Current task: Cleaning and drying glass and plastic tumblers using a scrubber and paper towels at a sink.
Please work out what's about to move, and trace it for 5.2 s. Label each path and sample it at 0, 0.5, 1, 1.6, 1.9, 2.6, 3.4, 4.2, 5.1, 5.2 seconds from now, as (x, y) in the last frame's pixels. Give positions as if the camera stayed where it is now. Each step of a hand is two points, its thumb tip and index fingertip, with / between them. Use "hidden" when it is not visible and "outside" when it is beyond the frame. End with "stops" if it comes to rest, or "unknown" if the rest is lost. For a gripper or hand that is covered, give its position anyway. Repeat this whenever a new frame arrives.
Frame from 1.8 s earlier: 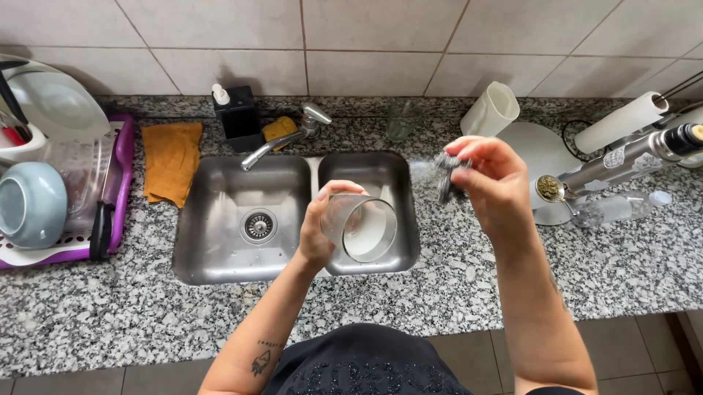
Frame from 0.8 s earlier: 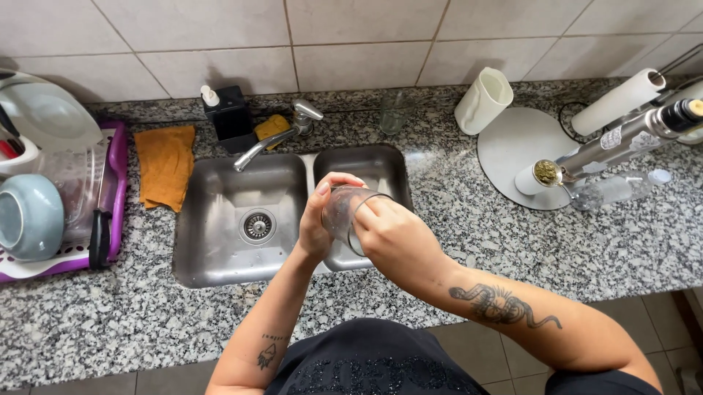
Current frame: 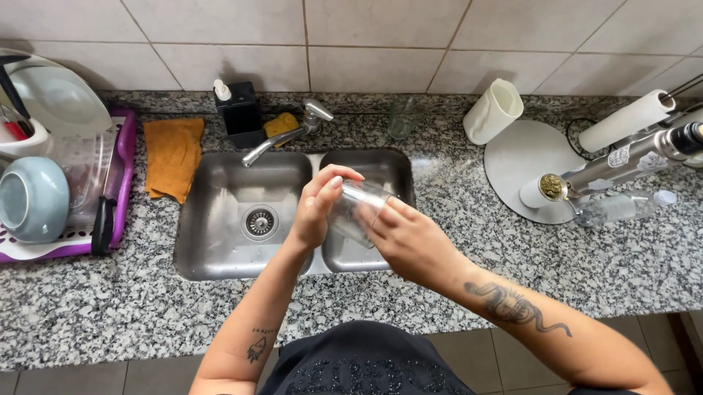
glass tumbler with pink label: (356, 211) (359, 209) (358, 209) (354, 213) (351, 211) (361, 210) (356, 209) (372, 220) (361, 208) (372, 212)
steel wool scrubber: hidden hidden (377, 240) (378, 247) (378, 250) (381, 241) (383, 240) (444, 195) hidden hidden
left hand: (340, 181)/(361, 180) (344, 181)/(365, 186) (342, 180)/(362, 184) (336, 183)/(356, 185) (329, 181)/(352, 180) (342, 179)/(357, 181) (338, 179)/(355, 184) (373, 227)/(357, 185) (337, 192)/(353, 192) (349, 198)/(372, 201)
right hand: (386, 235)/(360, 220) (404, 227)/(378, 215) (385, 244)/(364, 227) (398, 237)/(369, 226) (384, 256)/(360, 242) (396, 246)/(361, 233) (404, 244)/(364, 237) (458, 204)/(442, 179) (463, 247)/(443, 224) (482, 252)/(464, 231)

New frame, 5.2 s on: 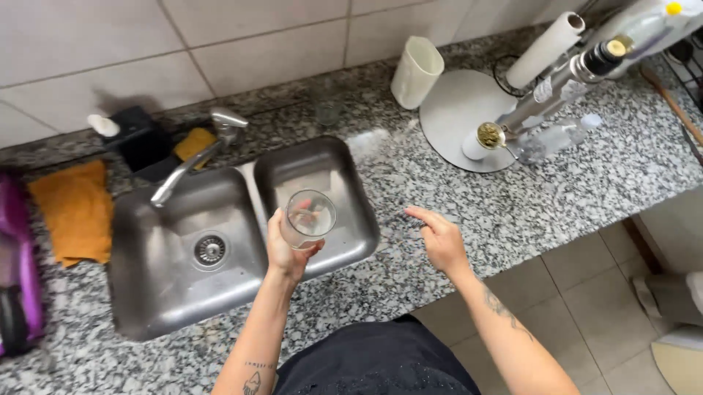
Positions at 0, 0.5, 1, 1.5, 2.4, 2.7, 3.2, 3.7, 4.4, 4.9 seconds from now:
glass tumbler with pink label: (308, 218) (409, 182) (421, 179) stops
white paper towel sheet: hidden hidden hidden hidden hidden hidden (522, 25) (527, 45) (485, 69) outside
left hand: (279, 210)/(306, 205) (393, 162)/(402, 170) (406, 150)/(408, 165) (411, 157)/(409, 166) (569, 32)/outside (565, 27)/(568, 13) (511, 41)/outside outside (487, 42)/(483, 30) outside
right hand: (428, 228)/(406, 211) (443, 151)/(439, 147) (427, 161)/(425, 164) (426, 165)/(424, 170) outside/(699, 30) outside outside outside outside (701, 91)/outside

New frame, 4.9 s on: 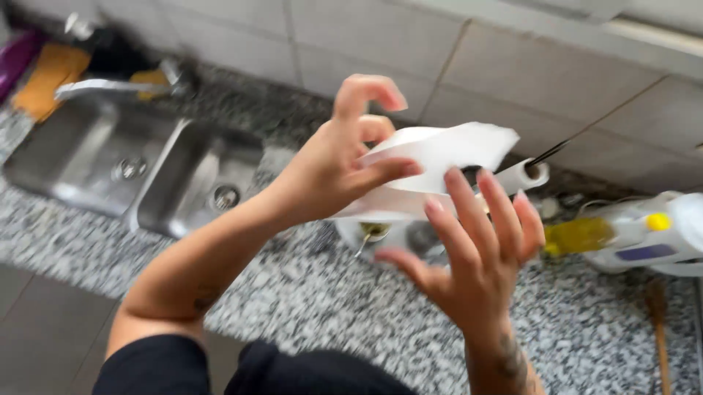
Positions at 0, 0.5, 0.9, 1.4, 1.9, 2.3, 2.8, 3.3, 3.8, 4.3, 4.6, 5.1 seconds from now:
glass tumbler with pink label: (274, 211) (274, 211) (274, 211) (274, 211) (274, 211) (274, 211) (274, 211) (274, 211) (286, 215) (237, 215) (231, 216) (212, 215)
white paper towel sheet: (428, 170) (101, 187) (91, 210) (170, 189) (205, 234) (218, 268) (195, 268) (264, 197) (278, 218) (242, 219) (241, 226) (219, 231)
clear plastic bottle: (435, 265) (435, 265) (435, 265) (435, 265) (431, 265) (400, 302) (375, 281) stops
left hand: (417, 167)/(392, 108) (28, 219)/(79, 195) (62, 190)/(84, 214) (144, 159)/(185, 161) (194, 214)/(237, 212) (209, 258)/(219, 259) (186, 255)/(197, 241) (193, 205)/(214, 205) (196, 217)/(208, 223) (191, 178)/(241, 195) (190, 195)/(222, 193) (100, 175)/(209, 169)
right hand: (372, 253)/(435, 203) (93, 253)/(100, 207) (63, 241)/(53, 231) (253, 286)/(246, 281) (399, 259)/(436, 259) (373, 289)/(410, 289) (355, 310)/(377, 323) (256, 218)/(254, 207) (272, 235)/(280, 227) (235, 221)/(243, 229) (229, 226)/(231, 247) (201, 238)/(223, 248)

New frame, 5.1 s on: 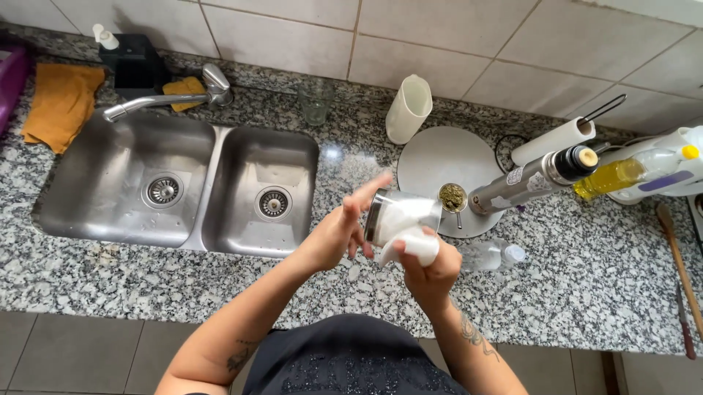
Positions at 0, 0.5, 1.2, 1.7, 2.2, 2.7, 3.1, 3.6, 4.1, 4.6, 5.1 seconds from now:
glass tumbler with pink label: (402, 218) (409, 221) (413, 232) (417, 210) (420, 224) (416, 224) (417, 229) (385, 225) (353, 187) (368, 189) (373, 187)
white paper towel sheet: (409, 233) (413, 232) (398, 256) (422, 239) (423, 265) (436, 264) (457, 245) (463, 201) (430, 234) (428, 249) (388, 198)
left hand: (348, 196)/(386, 175) (385, 203)/(399, 193) (389, 185)/(424, 207) (395, 204)/(404, 175) (366, 228)/(413, 164) (387, 217)/(406, 191) (408, 276)/(406, 206) (353, 268)/(373, 204) (321, 184)/(332, 177) (346, 194)/(339, 182) (369, 212)/(343, 186)
right hand: (399, 242)/(410, 248) (388, 241)/(409, 241) (391, 258)/(393, 254) (390, 228)/(405, 238) (395, 256)/(411, 257) (428, 260)/(438, 252) (461, 236)/(438, 241) (512, 179)/(469, 178) (435, 225)/(443, 212) (435, 224)/(444, 220) (376, 209)/(378, 202)

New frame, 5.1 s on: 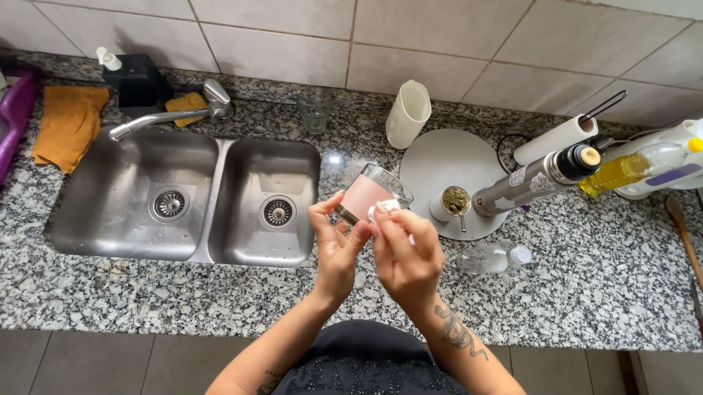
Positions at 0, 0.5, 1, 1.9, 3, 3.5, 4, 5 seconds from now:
glass tumbler with pink label: (371, 199) (358, 190) (358, 200) (400, 211) (385, 220) (376, 229) (391, 247) (388, 243)
white paper towel sheet: (386, 211) (394, 201) (420, 216) (422, 240) (394, 248) (468, 226) (414, 239) hidden
left hand: (368, 224)/(341, 198) (332, 204)/(328, 187) (323, 204)/(328, 188) (408, 242)/(376, 193) (354, 196)/(378, 197) (330, 187)/(386, 201) (362, 199)/(407, 218) (367, 203)/(400, 210)
right hand: (374, 222)/(375, 215) (391, 211)/(385, 206) (446, 213)/(443, 193) (449, 222)/(430, 240) (397, 263)/(409, 247) (499, 237)/(478, 214) (414, 256)/(407, 244) (402, 241)/(400, 244)

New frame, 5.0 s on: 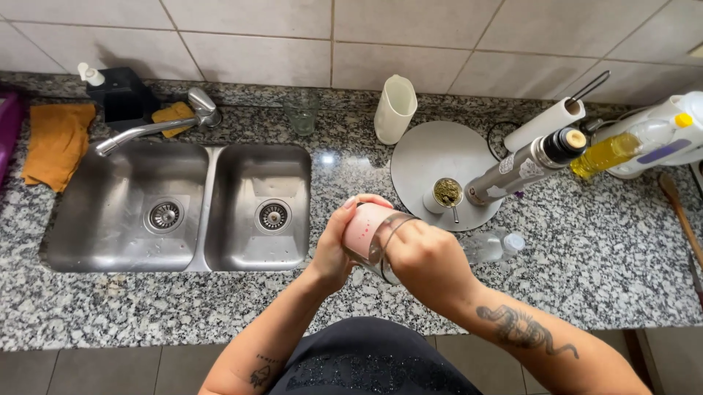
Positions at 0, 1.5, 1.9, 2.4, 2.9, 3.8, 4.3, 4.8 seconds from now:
glass tumbler with pink label: (377, 238) (376, 234) (373, 232) (349, 206) (368, 220) (374, 229) (373, 225) (367, 228)
left hand: (352, 200)/(387, 205) (359, 195)/(382, 194) (364, 200)/(382, 193) (324, 173)/(352, 177) (343, 181)/(373, 185) (353, 201)/(376, 194) (348, 194)/(373, 194) (344, 201)/(369, 194)
right hand: (390, 235)/(388, 238) (378, 240)/(378, 249) (360, 255)/(355, 234) (390, 275)/(386, 260) (385, 234)/(375, 236) (386, 237)/(379, 245) (401, 227)/(390, 235) (367, 251)/(363, 252)

